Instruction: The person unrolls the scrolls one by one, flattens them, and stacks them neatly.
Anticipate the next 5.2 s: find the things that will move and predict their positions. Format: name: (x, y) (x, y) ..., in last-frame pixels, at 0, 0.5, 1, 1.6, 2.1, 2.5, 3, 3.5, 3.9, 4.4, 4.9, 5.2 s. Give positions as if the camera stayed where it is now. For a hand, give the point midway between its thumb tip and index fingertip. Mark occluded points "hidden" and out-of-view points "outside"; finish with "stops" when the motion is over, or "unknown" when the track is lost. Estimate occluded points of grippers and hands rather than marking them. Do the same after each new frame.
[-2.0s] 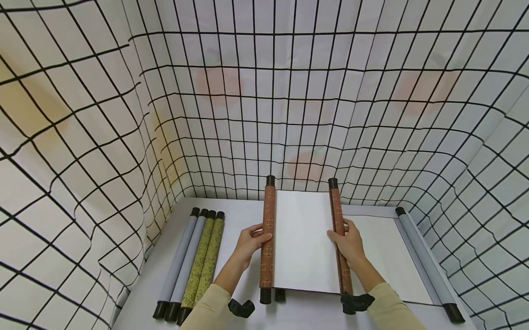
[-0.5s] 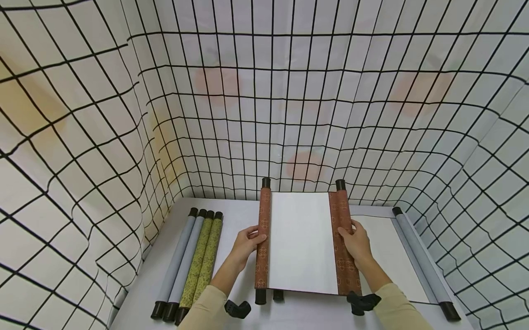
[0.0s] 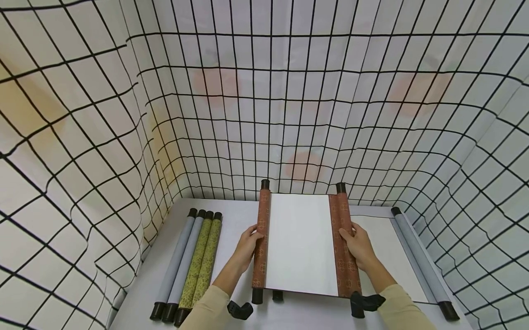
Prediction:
right hand: (347, 224) (347, 224) (350, 223) (353, 223) (353, 223) (355, 223) (357, 222) (360, 222) (362, 223) (366, 223) (368, 224) (370, 226)

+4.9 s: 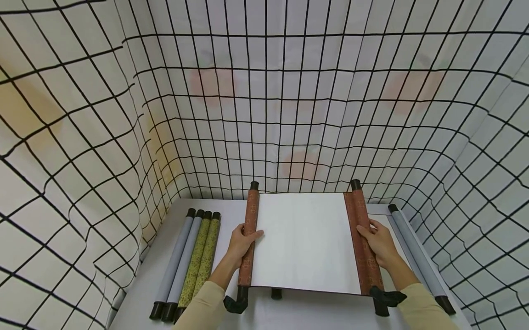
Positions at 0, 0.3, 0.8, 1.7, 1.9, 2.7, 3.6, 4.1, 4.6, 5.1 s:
left hand: (259, 226) (259, 229) (254, 226) (258, 228) (257, 228) (257, 229) (255, 229) (251, 229) stops
right hand: (364, 221) (367, 223) (369, 223) (375, 223) (376, 223) (379, 223) (385, 223) (385, 223) (387, 224) (391, 226)

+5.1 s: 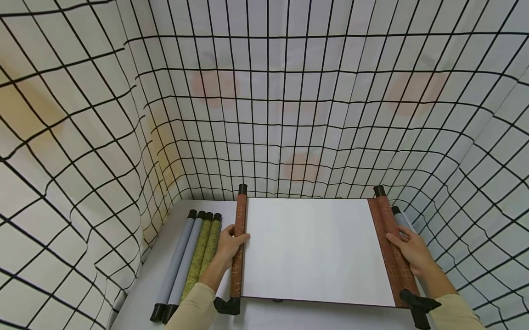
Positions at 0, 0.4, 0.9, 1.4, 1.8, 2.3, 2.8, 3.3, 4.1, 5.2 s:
red-brown patterned scroll: (317, 250) (316, 250) (318, 251) (318, 249) (321, 250) (330, 248) (331, 252) stops
left hand: (251, 229) (247, 228) (248, 228) (246, 229) (247, 227) (259, 224) (264, 229) (265, 230) (266, 234) (258, 222)
right hand: (394, 228) (396, 228) (398, 228) (399, 226) (404, 228) (413, 230) (410, 238) (406, 240) (405, 237) (401, 229)

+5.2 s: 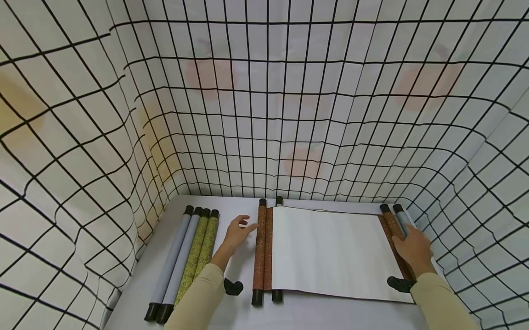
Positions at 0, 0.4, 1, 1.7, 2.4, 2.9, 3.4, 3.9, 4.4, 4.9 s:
left hand: (257, 220) (247, 218) (228, 216) (199, 224) (192, 237) (192, 239) (195, 242) (196, 248) stops
right hand: (404, 229) (382, 220) (343, 210) (300, 210) (249, 230) (224, 248) (213, 256) (205, 259) (207, 255) (206, 254)

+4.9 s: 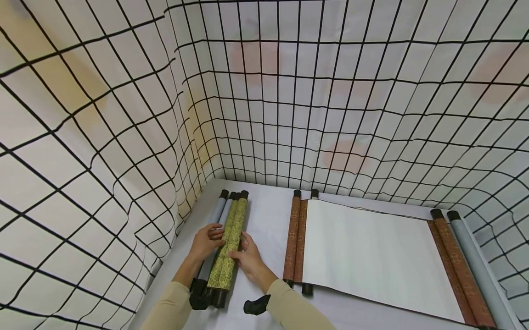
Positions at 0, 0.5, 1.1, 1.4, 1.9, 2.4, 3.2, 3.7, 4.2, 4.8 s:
yellow-green patterned scroll: (229, 244) (233, 239) (241, 235) (251, 232) (275, 229) (295, 228) (312, 232) (316, 233) (322, 234) (324, 234)
left hand: (228, 233) (230, 224) (242, 224) (250, 222) (275, 219) (294, 217) (307, 217) (307, 219) (313, 220) (313, 220)
right hand: (239, 240) (245, 234) (253, 230) (263, 227) (286, 223) (303, 221) (322, 220) (334, 220) (336, 222) (345, 220)

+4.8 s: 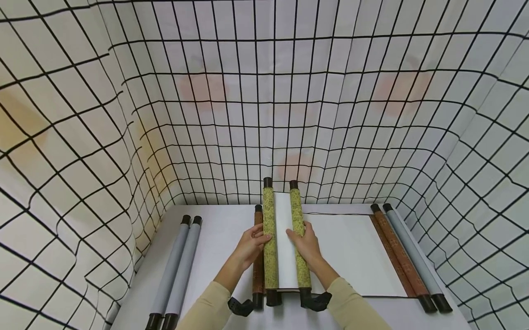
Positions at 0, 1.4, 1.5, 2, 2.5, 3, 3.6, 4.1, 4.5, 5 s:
yellow-green patterned scroll: (284, 240) (288, 239) (288, 238) (290, 238) (291, 238) (293, 238) stops
right hand: (300, 224) (311, 224) (312, 223) (312, 221) (317, 218) (320, 223) (321, 222) (322, 222) (321, 224) (325, 224)

